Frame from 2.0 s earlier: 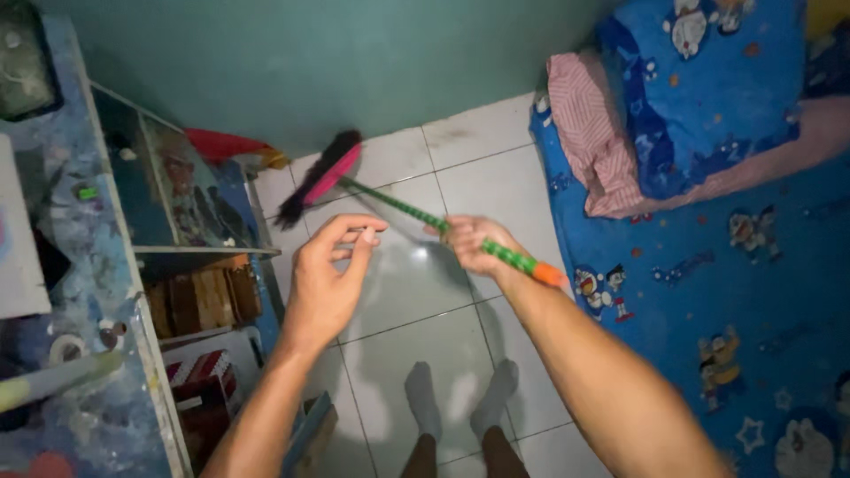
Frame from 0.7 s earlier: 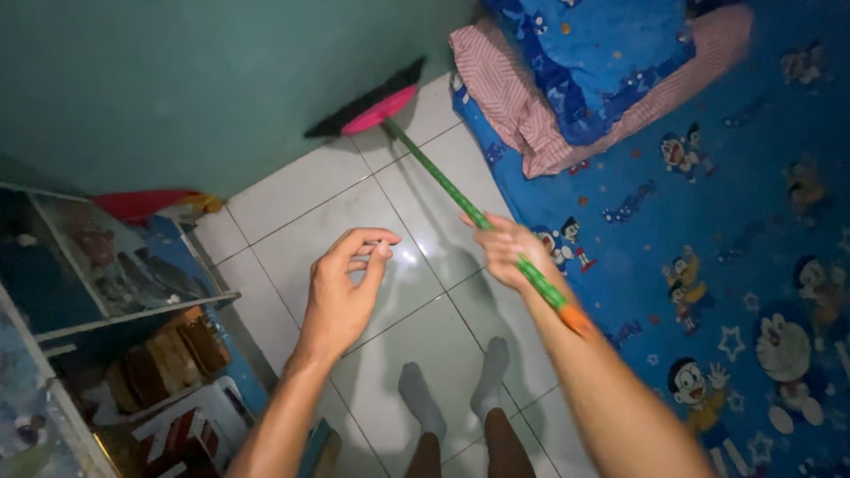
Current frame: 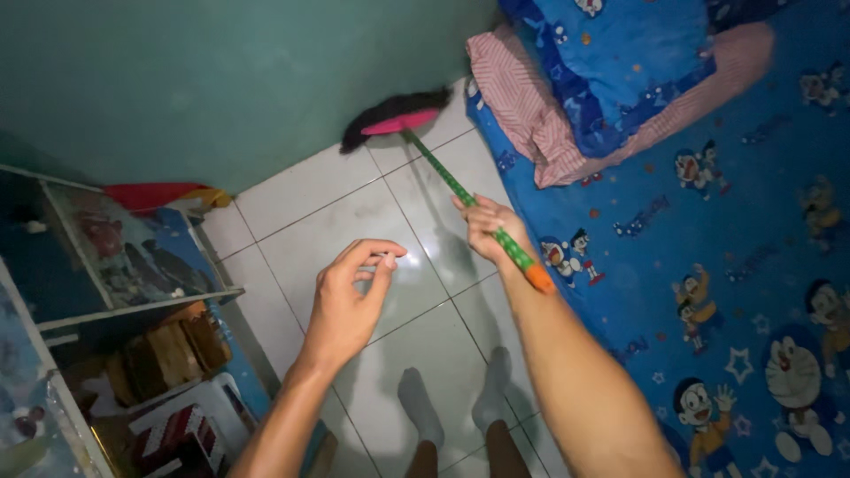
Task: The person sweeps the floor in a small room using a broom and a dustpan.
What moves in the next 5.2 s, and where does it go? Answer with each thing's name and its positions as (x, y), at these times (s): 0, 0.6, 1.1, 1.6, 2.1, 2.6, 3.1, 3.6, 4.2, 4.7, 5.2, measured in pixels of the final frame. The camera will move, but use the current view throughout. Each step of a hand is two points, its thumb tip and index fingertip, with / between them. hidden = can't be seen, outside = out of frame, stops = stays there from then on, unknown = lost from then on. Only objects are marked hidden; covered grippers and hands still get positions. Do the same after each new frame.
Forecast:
broom with green handle and pink head: (449, 179) (473, 186) (459, 259) (465, 206) (447, 264) (375, 260) (484, 205) (424, 313) (324, 332) (481, 367) (441, 306)
left hand: (389, 260)/(399, 254) (374, 264)/(386, 256) (331, 279)/(342, 270) (311, 309)/(321, 297) (277, 394)/(286, 377) (248, 442)/(254, 423) (257, 452)/(264, 431) outside/(278, 466) outside outside outside
right hand: (481, 199)/(456, 200) (507, 210)/(482, 210) (528, 292)/(490, 291) (478, 228)/(486, 236) (492, 288)/(484, 260) (427, 277)/(427, 268) (522, 229)/(516, 224) (471, 316)/(473, 314) (366, 343)/(367, 326) (550, 374)/(522, 350) (461, 321)/(469, 311)

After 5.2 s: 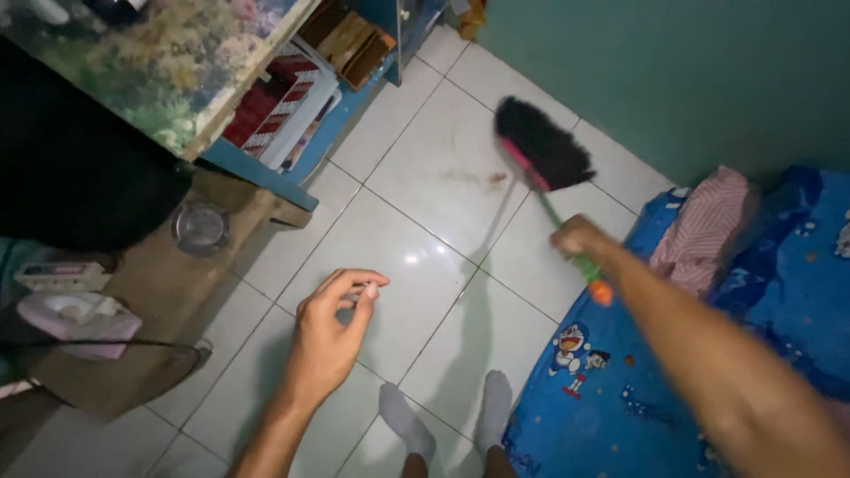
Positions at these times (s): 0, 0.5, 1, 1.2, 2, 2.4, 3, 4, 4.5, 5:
broom with green handle and pink head: (554, 215) (629, 270) (595, 86) (550, 101) outside outside (540, 225) (396, 477) (485, 311) (341, 424)
left hand: (371, 287)/(383, 281) (502, 296)/(514, 273) (283, 151)/(301, 138) (216, 84)/(235, 70) unknown
right hand: (552, 239)/(558, 245) (709, 320)/(681, 290) (616, 120)/(617, 129) (565, 113)/(571, 120) outside outside (674, 188)/(641, 176) (446, 432)/(453, 452) (611, 280)/(603, 261) (370, 430)/(366, 433)

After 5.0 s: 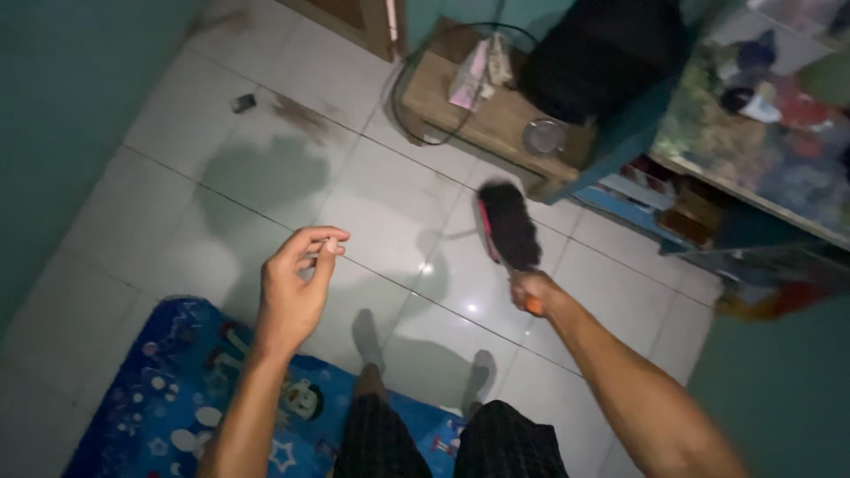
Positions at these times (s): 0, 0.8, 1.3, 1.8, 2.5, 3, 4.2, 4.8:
broom with green handle and pink head: (513, 266) (452, 216) (388, 228) (374, 183) (402, 212) (455, 235) outside (778, 462)
left hand: (333, 241)/(342, 235) (176, 93)/(190, 94) (140, 118)/(157, 117) (192, 87)/(207, 90) (227, 67)/(241, 66) (461, 103)/(471, 106) outside outside
right hand: (511, 284)/(511, 282) (486, 270)/(494, 260) (389, 250)/(390, 251) (417, 235)/(415, 236) (415, 234)/(416, 240) (506, 277)/(485, 282) outside outside/(746, 466)

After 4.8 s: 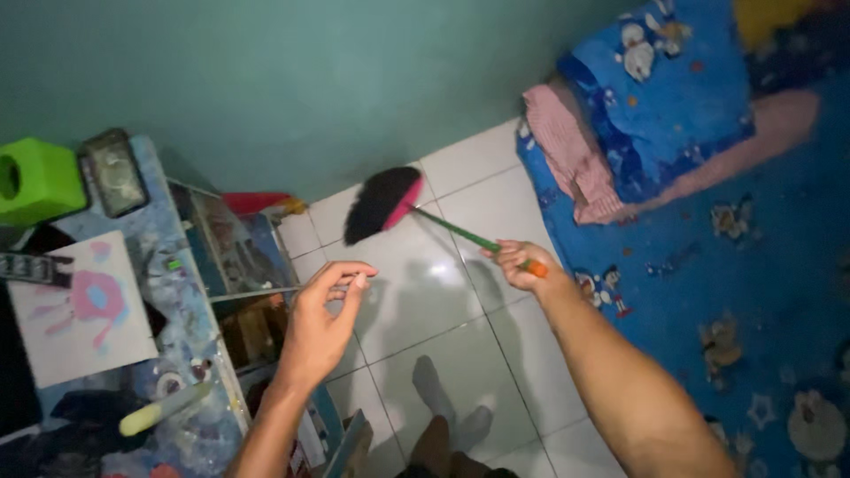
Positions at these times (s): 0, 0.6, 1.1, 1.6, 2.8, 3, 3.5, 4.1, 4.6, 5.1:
broom with green handle and pink head: (454, 230) (496, 291) (558, 213) (574, 223) outside outside outside outside outside outside
left hand: (361, 278)/(370, 273) (544, 237)/(554, 233) (548, 94)/(556, 95) (714, 110)/(721, 115) outside outside outside outside outside outside
right hand: (501, 246)/(485, 253) (553, 328)/(529, 331) (602, 256)/(578, 250) (607, 278)/(583, 266) outside outside outside outside outside outside

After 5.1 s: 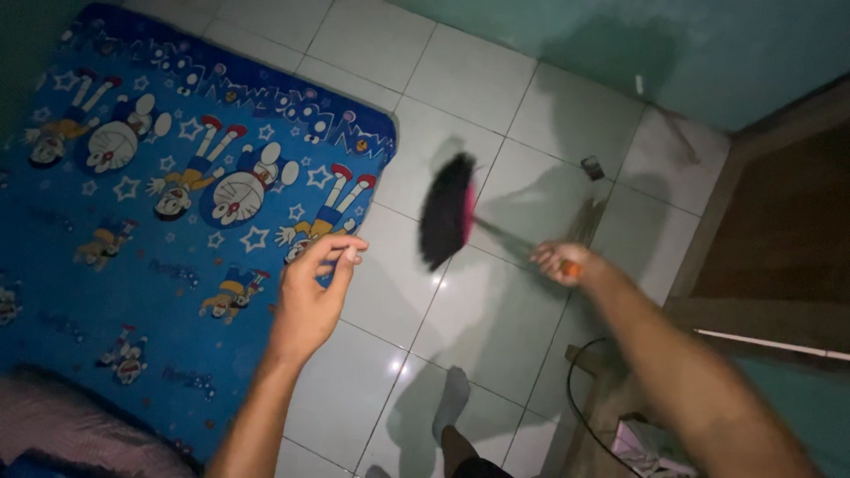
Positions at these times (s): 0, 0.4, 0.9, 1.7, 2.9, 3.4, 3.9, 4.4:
broom with green handle and pink head: (502, 235) (552, 254) (438, 402) (701, 362) (653, 356) (694, 248) outside outside
left hand: (354, 252)/(364, 243) (381, 284)/(392, 279) (407, 375)/(420, 367) (676, 344)/(681, 340) (746, 326)/(752, 322) (515, 214)/(525, 211) outside outside
right hand: (541, 249)/(538, 256) (592, 290)/(571, 294) (491, 422)/(486, 434) (784, 432)/(745, 425) (718, 397)/(703, 399) (733, 276)/(738, 287) outside outside

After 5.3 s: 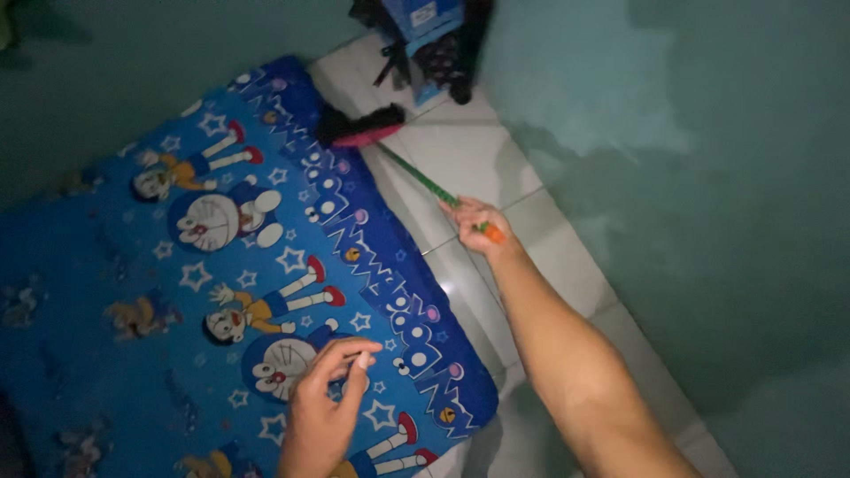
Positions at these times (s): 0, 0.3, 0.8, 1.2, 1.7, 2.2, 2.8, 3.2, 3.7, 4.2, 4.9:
broom with green handle and pink head: (422, 178) (506, 250) (529, 299) (513, 270) outside (542, 374) outside outside (547, 453) outside outside
left hand: (365, 354)/(376, 348) (392, 335)/(405, 330) (455, 354)/(469, 349) (454, 399)/(464, 395) outside (578, 470)/(585, 463) outside outside outside outside outside
right hand: (468, 197)/(449, 196) (542, 286)/(532, 289) (577, 373)/(549, 357) (528, 301)/(519, 302) outside (554, 444)/(536, 427) outside outside outside outside outside

